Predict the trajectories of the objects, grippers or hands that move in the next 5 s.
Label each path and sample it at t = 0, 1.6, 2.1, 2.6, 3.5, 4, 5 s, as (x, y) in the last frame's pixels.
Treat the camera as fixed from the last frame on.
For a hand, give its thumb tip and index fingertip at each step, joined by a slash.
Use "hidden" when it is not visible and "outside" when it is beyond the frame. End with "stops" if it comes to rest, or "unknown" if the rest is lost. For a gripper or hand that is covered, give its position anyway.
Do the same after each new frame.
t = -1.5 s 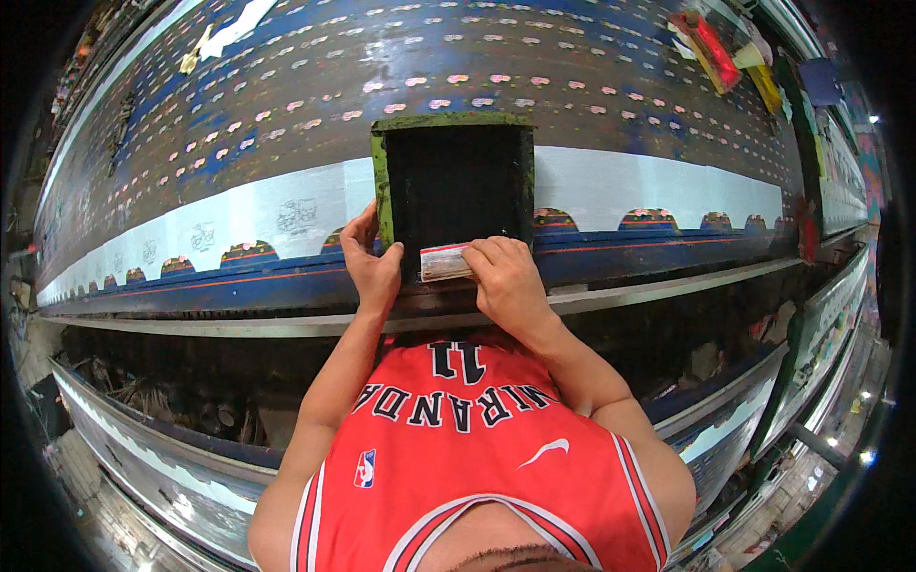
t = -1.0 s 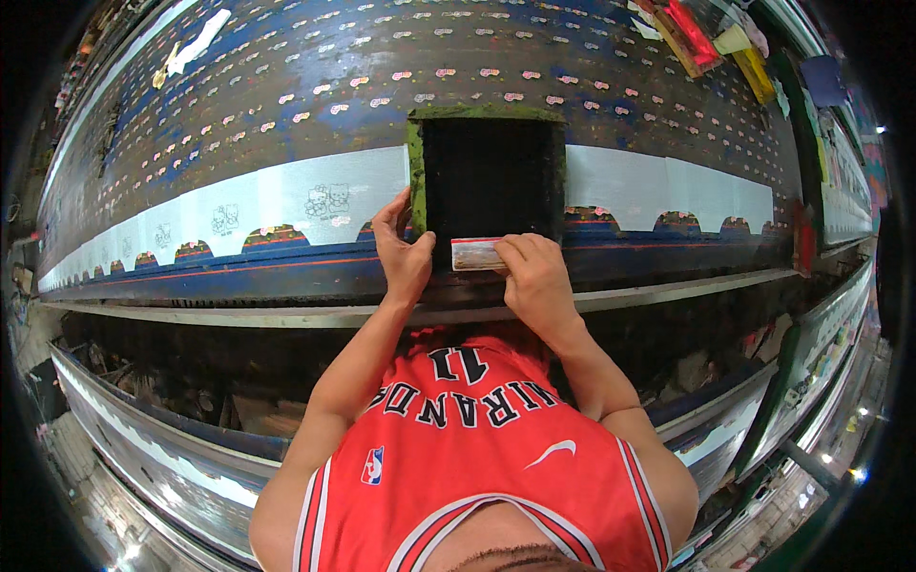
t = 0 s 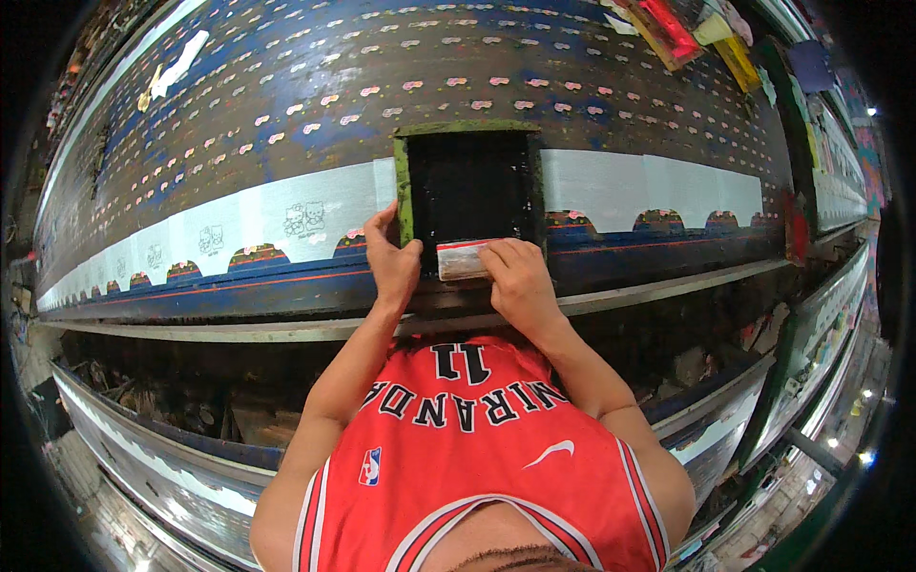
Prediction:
green screen-printing frame: (471, 202) (599, 203) (662, 196) (675, 197) (679, 199) (726, 198) (729, 204)
red-striped squeegee: (472, 259) (622, 254) (681, 242) (701, 242) (699, 241) (738, 238) (741, 197)
left hand: (416, 242)/(389, 211) (555, 237)/(533, 206) (629, 231)/(616, 201) (645, 227)/(634, 199) (650, 228)/(638, 196) (706, 227)/(701, 200) (712, 227)/(704, 201)
right hand: (495, 275)/(483, 255) (637, 262)/(631, 246) (691, 255)/(689, 237) (707, 246)/(705, 236) (707, 253)/(705, 236) (742, 248)/(742, 233) (744, 206)/(744, 194)

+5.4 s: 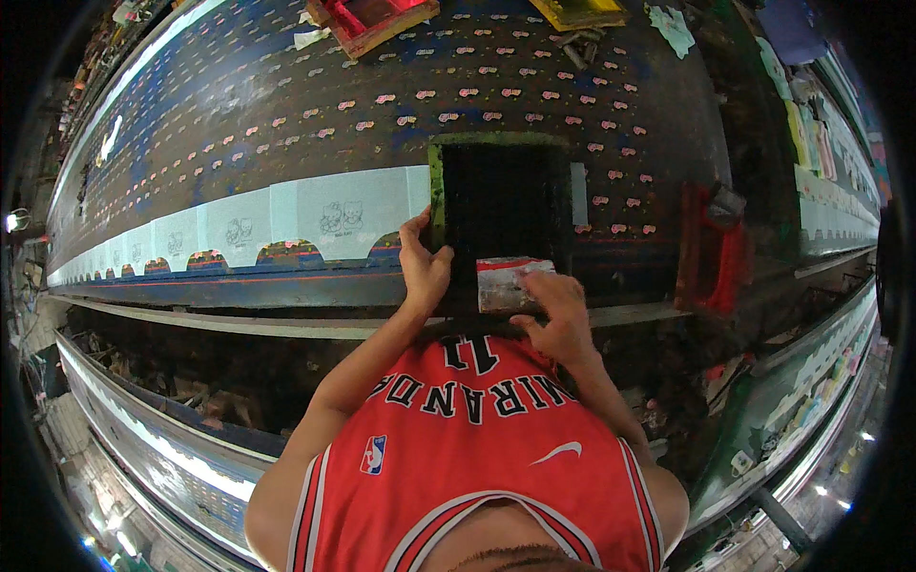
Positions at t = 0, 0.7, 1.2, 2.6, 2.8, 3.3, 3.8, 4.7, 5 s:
green screen-printing frame: (501, 213) (459, 212) (363, 287) (435, 432) (446, 431) (519, 459) (580, 518) (576, 497) (576, 474)
red-striped squeegee: (515, 285) (484, 294) (417, 357) (447, 394) (447, 391) (518, 423) (586, 488) (583, 469) (585, 447)
left hand: (445, 252)/(423, 217) (401, 265)/(371, 232) (343, 358)/(307, 342) (493, 426)/(494, 448) (503, 417)/(506, 440) (567, 434)/(574, 459) (623, 493)/(625, 513) (617, 478)/(617, 497) (617, 455)/(617, 475)
right hand: (535, 301)/(536, 276) (531, 283)/(548, 255) (453, 348)/(457, 292) (408, 390)/(392, 381) (406, 394)/(393, 390) (476, 434)/(460, 431) (550, 506)/(535, 500) (548, 484)/(535, 478) (550, 462)/(537, 455)

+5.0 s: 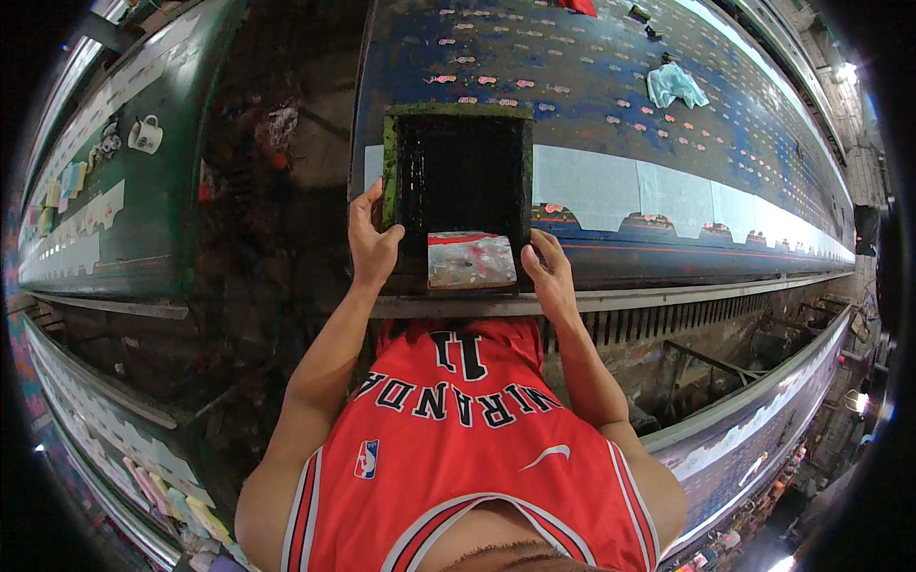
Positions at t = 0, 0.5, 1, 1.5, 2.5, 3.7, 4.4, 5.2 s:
green screen-printing frame: (458, 196) (455, 200) (456, 194) (458, 195) (456, 195) (586, 198) (588, 200) (670, 211)
red-striped squeegee: (471, 260) (467, 259) (459, 233) (452, 239) (457, 241) (603, 244) (604, 254) (689, 253)
left hand: (399, 229)/(379, 188) (399, 231)/(381, 190) (397, 228)/(381, 191) (401, 231)/(382, 192) (396, 229)/(380, 191) (540, 231)/(522, 193) (538, 233)/(524, 192) (638, 237)/(630, 201)
right hand: (523, 246)/(527, 229) (509, 253)/(523, 228) (471, 248)/(469, 230) (471, 252)/(461, 232) (476, 257)/(464, 236) (613, 249)/(612, 237) (616, 270)/(613, 247) (693, 264)/(696, 250)

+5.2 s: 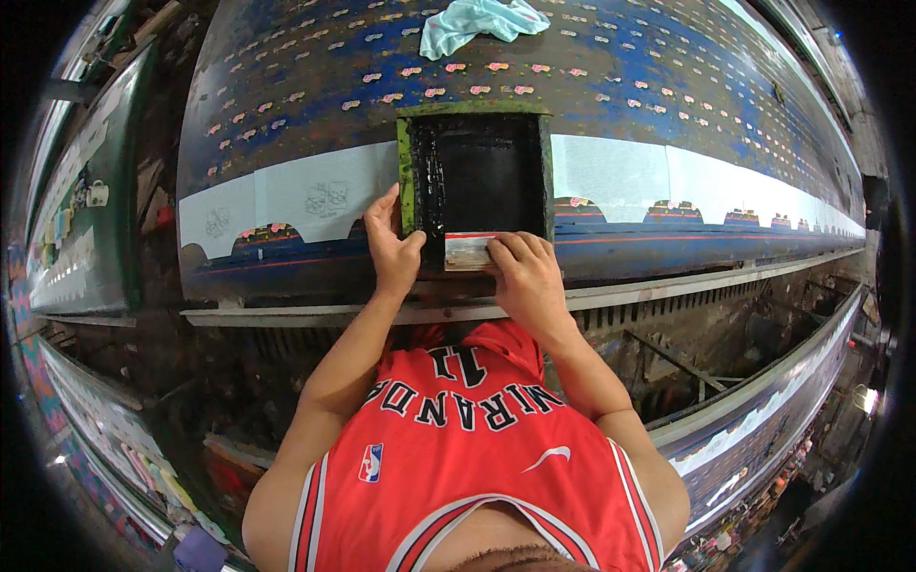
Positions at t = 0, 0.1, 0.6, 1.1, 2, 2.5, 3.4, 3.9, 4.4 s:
green screen-printing frame: (475, 192) (475, 192) (476, 193) (490, 182) (609, 188) (609, 188) (607, 188) (669, 187) (696, 193)
red-striped squeegee: (482, 252) (482, 255) (476, 164) (499, 247) (638, 249) (632, 230) (628, 234) (688, 231) (716, 230)
left hand: (419, 234)/(391, 194) (419, 234)/(391, 193) (422, 234)/(396, 193) (432, 235)/(402, 194) (563, 225)/(542, 184) (564, 226)/(542, 185) (563, 228)/(545, 187) (630, 227)/(621, 190) (667, 225)/(657, 188)
right hand: (496, 266)/(493, 246) (497, 266)/(493, 248) (490, 179)/(488, 171) (517, 261)/(513, 240) (648, 258)/(647, 242) (640, 242)/(641, 225) (636, 245)/(637, 229) (696, 245)/(696, 226) (723, 244)/(724, 227)

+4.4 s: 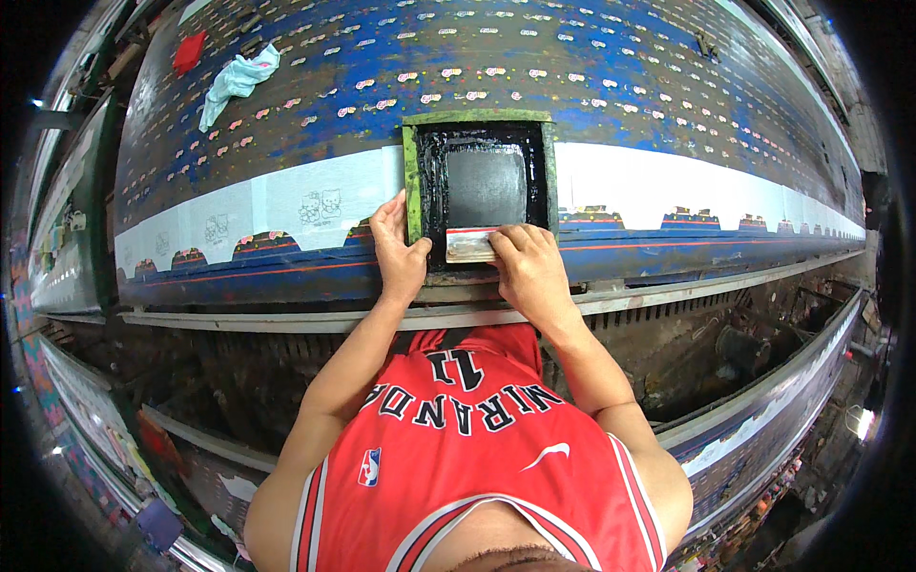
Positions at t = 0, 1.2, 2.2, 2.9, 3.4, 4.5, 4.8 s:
green screen-printing frame: (479, 194) (481, 198) (624, 194) (622, 200) (629, 191) (710, 201) (709, 202)
red-striped squeegee: (482, 245) (482, 180) (639, 238) (645, 170) (653, 241) (737, 252) (737, 233)
left hand: (427, 242)/(396, 200) (427, 240)/(403, 198) (577, 232)/(561, 192) (579, 237)/(562, 195) (585, 231)/(570, 190) (685, 230)/(677, 196) (684, 231)/(675, 195)
right hand: (503, 264)/(496, 239) (498, 196)/(492, 180) (652, 252)/(649, 232) (654, 190)/(653, 180) (664, 254)/(663, 236) (742, 258)/(742, 245) (742, 244)/(744, 232)

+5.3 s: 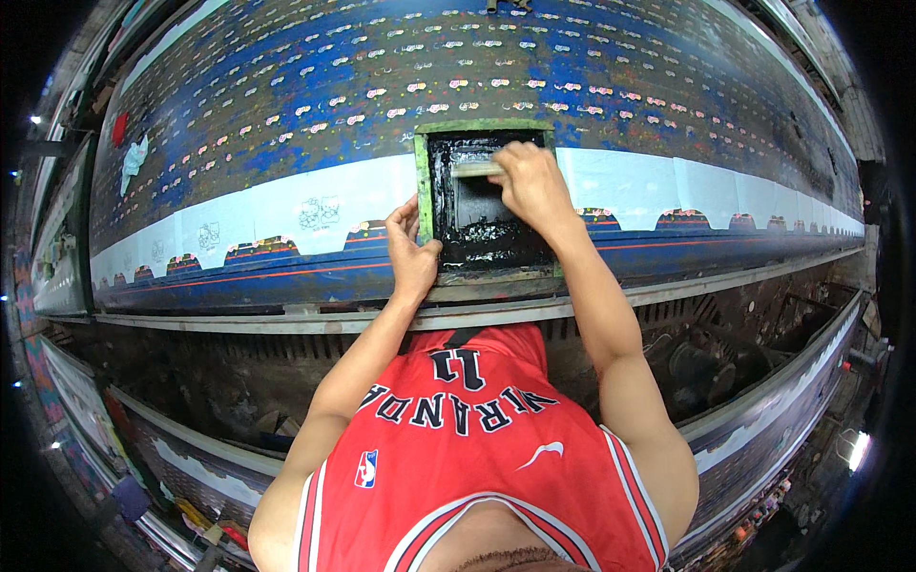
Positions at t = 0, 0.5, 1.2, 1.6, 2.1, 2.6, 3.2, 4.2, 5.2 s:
green screen-printing frame: (487, 202) (487, 199) (619, 195) (618, 197) (619, 199) (673, 194) (701, 201) (701, 200) (746, 204)
red-striped squeegee: (487, 169) (493, 248) (636, 239) (642, 230) (639, 237) (692, 238) (726, 246) (718, 187) (763, 234)
left hand: (436, 244)/(410, 203) (437, 245)/(411, 203) (575, 234)/(556, 194) (576, 232)/(557, 193) (576, 232)/(558, 193) (639, 232)/(627, 194) (676, 229)/(668, 197) (675, 229)/(665, 195) (731, 230)/(725, 200)
right hand: (497, 181)/(500, 173) (513, 263)/(505, 243) (650, 251)/(645, 232) (652, 236)/(652, 226) (652, 242)/(648, 228) (699, 250)/(700, 234) (732, 253)/(732, 238) (723, 195)/(723, 189) (766, 243)/(767, 230)

